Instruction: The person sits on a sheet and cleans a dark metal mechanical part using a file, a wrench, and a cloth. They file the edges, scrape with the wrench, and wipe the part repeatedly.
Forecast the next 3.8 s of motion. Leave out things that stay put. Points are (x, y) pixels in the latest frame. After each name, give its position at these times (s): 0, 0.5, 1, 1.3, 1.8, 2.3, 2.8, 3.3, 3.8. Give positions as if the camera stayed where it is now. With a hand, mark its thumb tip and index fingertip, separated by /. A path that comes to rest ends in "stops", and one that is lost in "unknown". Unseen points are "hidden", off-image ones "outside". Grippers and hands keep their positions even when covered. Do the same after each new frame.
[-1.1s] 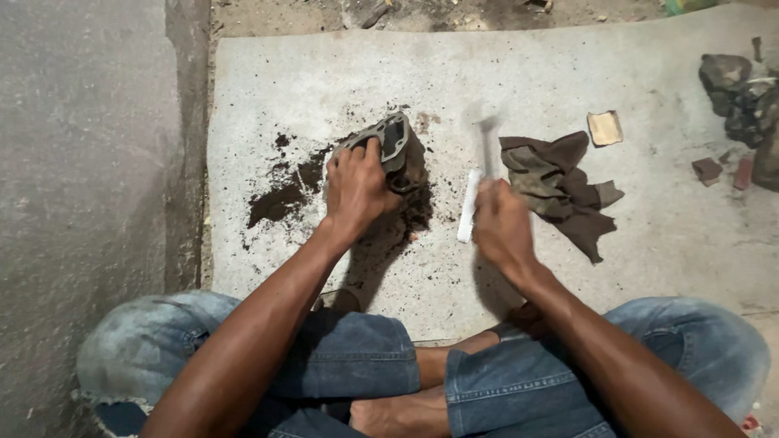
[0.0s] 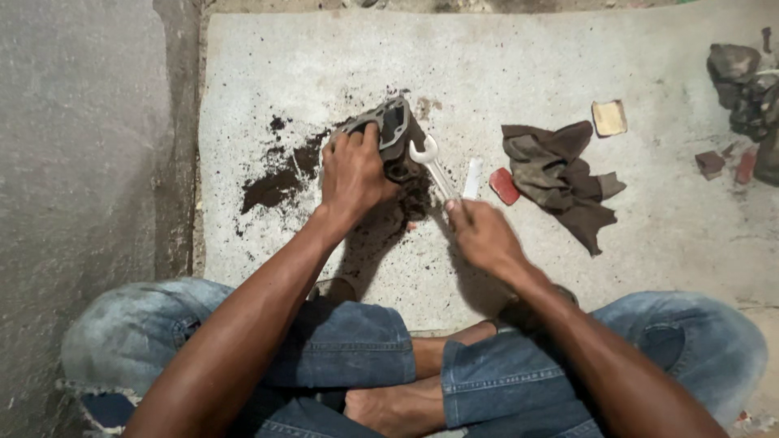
silver open-end wrench: (446, 190) (494, 151) (455, 180) (549, 153) (525, 175) stops
flat metal file: (471, 190) (471, 190) (471, 190) (471, 190) (465, 197) (466, 133) (477, 156) (452, 176) (485, 143)
left hand: (394, 188)/(372, 130) (389, 187)/(375, 132) (392, 183)/(371, 126) (387, 176)/(369, 121) (387, 186)/(374, 142) (390, 198)/(384, 143) stops
right hand: (454, 198)/(458, 225) (483, 179)/(477, 203) (467, 193)/(471, 211) (544, 171)/(551, 178) (460, 204)/(486, 193) (464, 153)/(476, 137) (457, 165)/(456, 157) (437, 171)/(434, 166) (465, 142)/(464, 142)

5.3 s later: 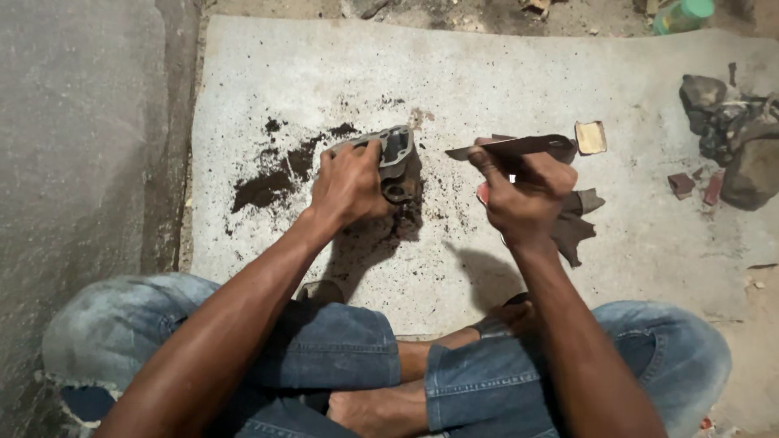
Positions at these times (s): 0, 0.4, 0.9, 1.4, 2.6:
flat metal file: (509, 148) (503, 163) (471, 164) (494, 161) (449, 161)
right hand: (476, 156)/(475, 153) (469, 159)/(461, 162) (457, 166)/(446, 165) (471, 162)/(457, 161) (446, 166)/(435, 162)

